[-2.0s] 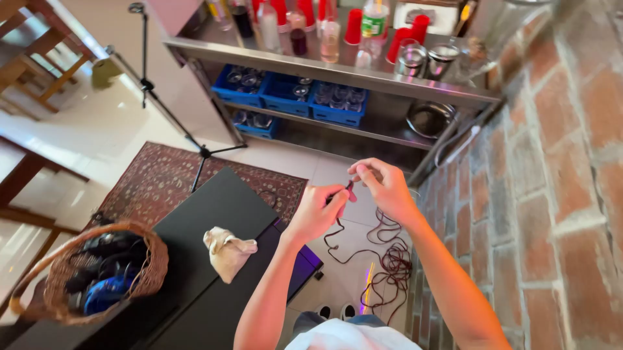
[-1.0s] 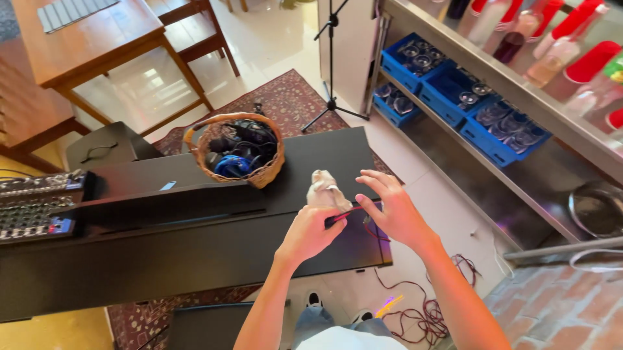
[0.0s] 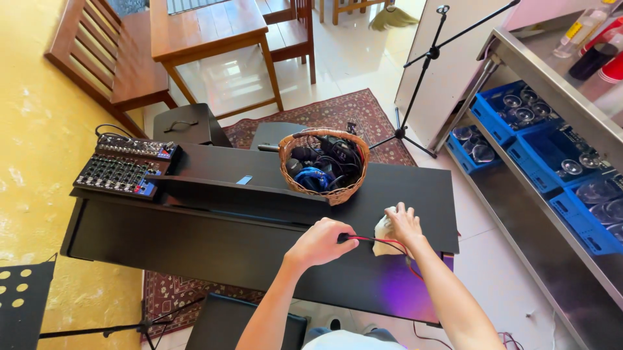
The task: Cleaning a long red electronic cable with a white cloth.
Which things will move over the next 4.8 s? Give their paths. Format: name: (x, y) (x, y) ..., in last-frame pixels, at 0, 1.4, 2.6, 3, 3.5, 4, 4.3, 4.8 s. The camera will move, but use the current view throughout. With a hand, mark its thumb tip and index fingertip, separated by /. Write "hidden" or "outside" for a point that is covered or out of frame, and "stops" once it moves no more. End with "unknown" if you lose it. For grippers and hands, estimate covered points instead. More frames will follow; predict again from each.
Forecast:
long red cable: (385, 242) (442, 255) (408, 241) (408, 244) (432, 256) stops
white cloth: (387, 236) (472, 211) (469, 221) (466, 218) (462, 212) (450, 206) (434, 200) (418, 191)
left hand: (356, 244)/(353, 238) (425, 219)/(422, 182) (349, 220)/(356, 213) (349, 228)/(360, 217) (421, 196)/(420, 187) (461, 210)/(455, 188) (435, 188)/(437, 176) (417, 166)/(414, 161)
right hand: (389, 238)/(384, 211) (491, 221)/(477, 174) (487, 215)/(486, 198) (482, 215)/(481, 197) (472, 204)/(474, 185) (454, 191)/(451, 177) (439, 189)/(452, 166) (436, 172)/(437, 166)

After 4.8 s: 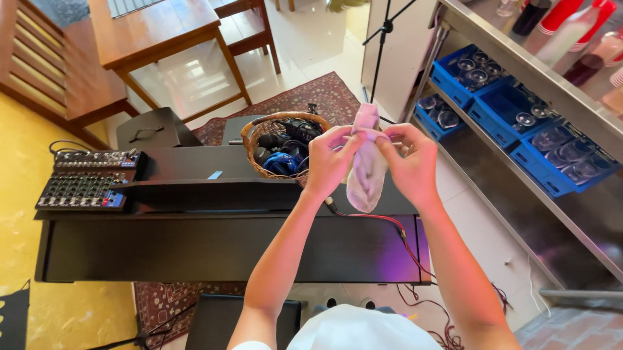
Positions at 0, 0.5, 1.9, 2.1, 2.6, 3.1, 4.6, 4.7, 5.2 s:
white cloth: (366, 160) (401, 157) (400, 140) (403, 133) (394, 121) (391, 101) (369, 196) stops
left hand: (362, 135)/(360, 131) (318, 108)/(322, 108) (353, 120)/(352, 98) (341, 101)/(339, 91) (332, 85)/(332, 80) (339, 57)/(341, 51) (322, 199)/(328, 192) (323, 193)/(328, 187) (324, 172)/(324, 170)
right hand: (380, 139)/(381, 133) (458, 105)/(474, 83) (468, 81)/(471, 75) (482, 77)/(476, 66) (477, 71)/(474, 66) (477, 51)/(472, 48) (424, 186)/(423, 181) (421, 177)/(420, 173) (406, 162)/(405, 157)

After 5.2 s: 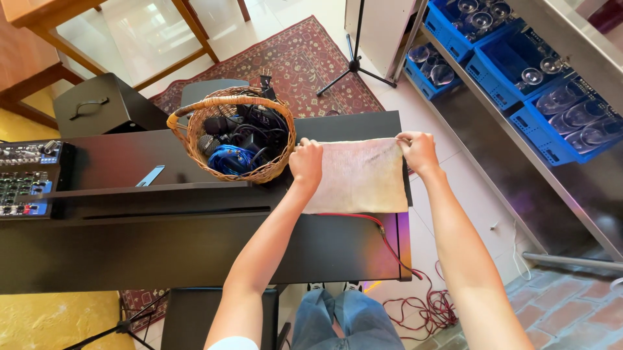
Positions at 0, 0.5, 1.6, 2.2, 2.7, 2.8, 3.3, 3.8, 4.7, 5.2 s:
white cloth: (358, 176) (359, 174) (352, 165) (355, 165) (368, 129) (374, 115) (371, 171) (369, 175) (369, 170) (368, 165)
left hand: (309, 152)/(309, 149) (312, 147)/(311, 128) (344, 138)/(347, 132) (349, 131)/(348, 130) (336, 97)/(333, 97) (338, 90)/(335, 90) (338, 180)/(331, 184) (340, 163)/(341, 152) (339, 158)/(347, 148) (338, 142)/(338, 137)
right hand: (399, 141)/(398, 136) (394, 142)/(400, 126) (352, 196)/(348, 200) (360, 194)/(361, 197) (411, 133)/(414, 137) (420, 122)/(420, 121) (404, 197)/(406, 198) (414, 173)/(416, 172) (400, 159)/(401, 158) (405, 148)/(407, 143)

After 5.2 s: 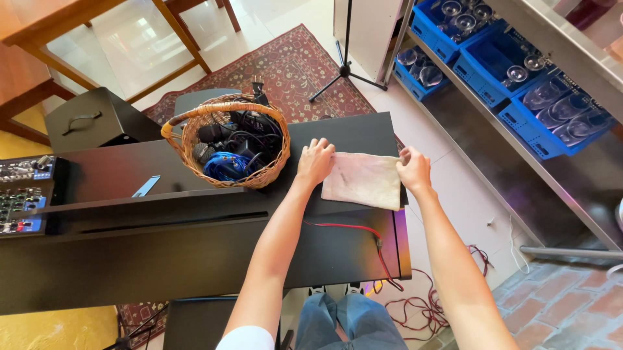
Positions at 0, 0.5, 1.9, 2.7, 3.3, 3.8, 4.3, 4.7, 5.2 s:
long red cable: (362, 227) (362, 227) (362, 227) (363, 232) (331, 246) (361, 235) (424, 257) (473, 266) (506, 271)
white cloth: (362, 180) (363, 182) (338, 178) (347, 182) (354, 173) (442, 165) (512, 229) (513, 214) (547, 221)
left hand: (331, 159)/(331, 153) (366, 197)/(366, 178) (327, 187)/(328, 172) (310, 198)/(300, 195) (322, 197)/(314, 191) (367, 163)/(378, 150) (484, 143)/(514, 132) (581, 151)/(615, 137) (587, 173)/(602, 154)
right hand: (398, 162)/(400, 157) (384, 190)/(396, 190) (343, 168)/(341, 153) (346, 179)/(362, 150) (359, 176)/(356, 166) (450, 172)/(451, 150) (621, 257)/(525, 181) (551, 205)/(520, 191) (582, 211)/(553, 193)

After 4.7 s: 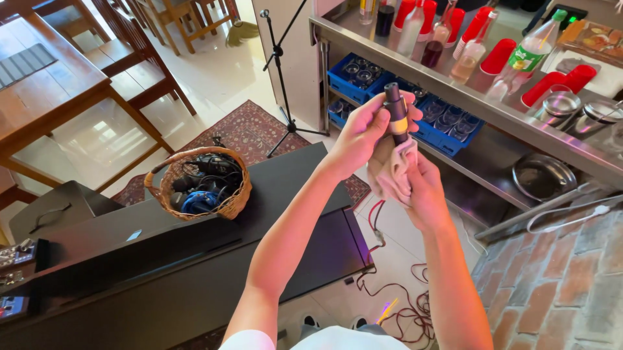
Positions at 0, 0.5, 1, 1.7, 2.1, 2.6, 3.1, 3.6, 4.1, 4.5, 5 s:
long red cable: (374, 212) (397, 209) (389, 223) (379, 158) (382, 157) (368, 148) (371, 158) (393, 156) (424, 170) (432, 163) (421, 155)
white cloth: (394, 170) (413, 167) (411, 193) (389, 217) (386, 215) (385, 203) (377, 205) (401, 207) (480, 173) (482, 179) (423, 218)
left hand: (389, 108)/(410, 97) (406, 122)/(417, 111) (409, 139)/(424, 134) (343, 95)/(366, 88) (338, 113)/(363, 102) (375, 153)/(391, 152) (364, 122)/(381, 124) (384, 117)/(402, 116) (408, 122)/(421, 115) (414, 107)/(428, 100) (413, 81)/(426, 76)
right hand: (412, 155)/(394, 153) (425, 152)/(412, 148) (429, 179)/(412, 175) (400, 210)/(390, 213) (397, 205)/(382, 207) (391, 187)/(375, 189) (389, 192)/(372, 194) (417, 196)/(402, 201) (507, 167)/(490, 151) (497, 188)/(505, 161) (433, 219)/(417, 195)

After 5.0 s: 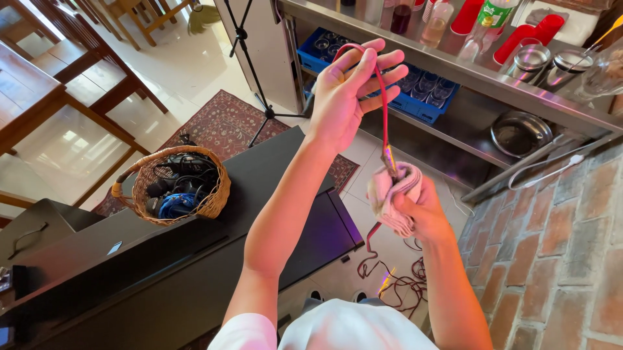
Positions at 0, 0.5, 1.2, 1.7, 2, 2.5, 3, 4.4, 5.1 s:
long red cable: (386, 131) (390, 209) (421, 135) (420, 143) (415, 146) (423, 136) (455, 170) (558, 253) (589, 250)
white cloth: (394, 196) (417, 169) (422, 177) (418, 174) (416, 191) (427, 185) (447, 211) (525, 278) (546, 296)
left hand: (367, 51)/(381, 44) (389, 114)/(412, 113) (399, 105)/(418, 106) (420, 123)/(439, 130) (413, 99)/(431, 104) (429, 139)/(446, 154) (459, 138)/(478, 153) (567, 236)/(581, 260) (592, 259)/(601, 283)
right hand: (404, 197)/(388, 173) (424, 154)/(413, 146) (432, 160)/(414, 154) (427, 159)/(411, 167) (422, 180)/(410, 187) (430, 174)/(419, 174) (452, 201)/(440, 198) (548, 276)/(526, 262) (571, 289)/(554, 275)

